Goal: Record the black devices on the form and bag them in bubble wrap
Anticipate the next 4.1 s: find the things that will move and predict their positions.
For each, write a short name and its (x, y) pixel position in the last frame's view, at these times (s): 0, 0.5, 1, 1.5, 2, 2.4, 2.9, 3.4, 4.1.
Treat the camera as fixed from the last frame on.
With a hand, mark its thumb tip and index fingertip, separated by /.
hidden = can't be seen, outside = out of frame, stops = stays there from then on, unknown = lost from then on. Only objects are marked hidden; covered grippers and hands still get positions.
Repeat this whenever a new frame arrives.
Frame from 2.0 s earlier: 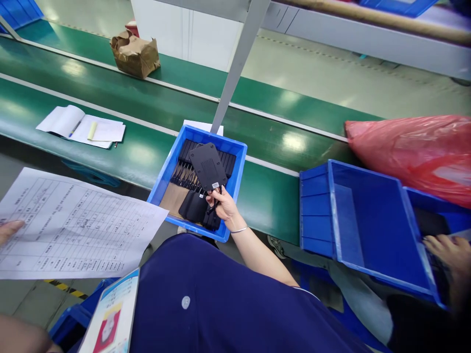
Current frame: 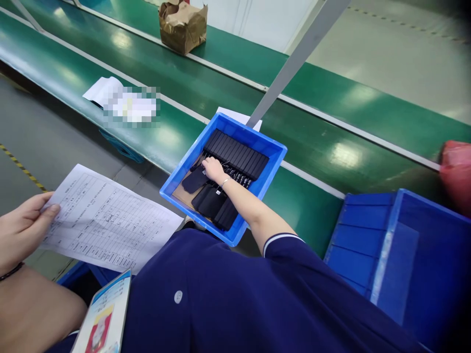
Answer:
flat black device with cable: (195, 179) (195, 181) (194, 181) (199, 199) hidden hidden hidden hidden hidden
printed paper form: hidden (123, 213) (117, 218) (127, 211) (130, 206) (134, 207) (154, 191) (181, 196) (215, 190)
right hand: (204, 172)/(203, 168) (211, 205)/(205, 192) (208, 189)/(205, 184) (208, 195)/(198, 186) (210, 205)/(212, 199) (203, 210)/(206, 204) (200, 202)/(192, 198) (211, 204)/(210, 198) (241, 210)/(238, 204)

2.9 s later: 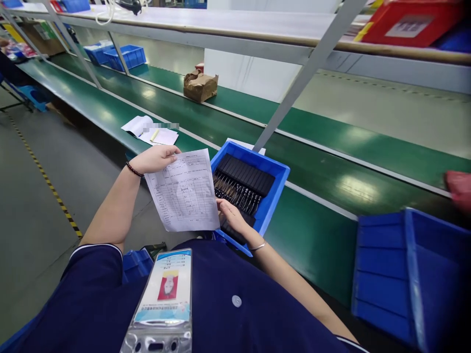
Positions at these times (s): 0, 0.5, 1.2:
printed paper form: (184, 190) (206, 195) (232, 194)
left hand: (178, 159)/(181, 160) (209, 153)/(210, 151) (222, 187)/(218, 179)
right hand: (220, 203)/(211, 203) (231, 204)/(227, 202) (256, 211)/(252, 208)

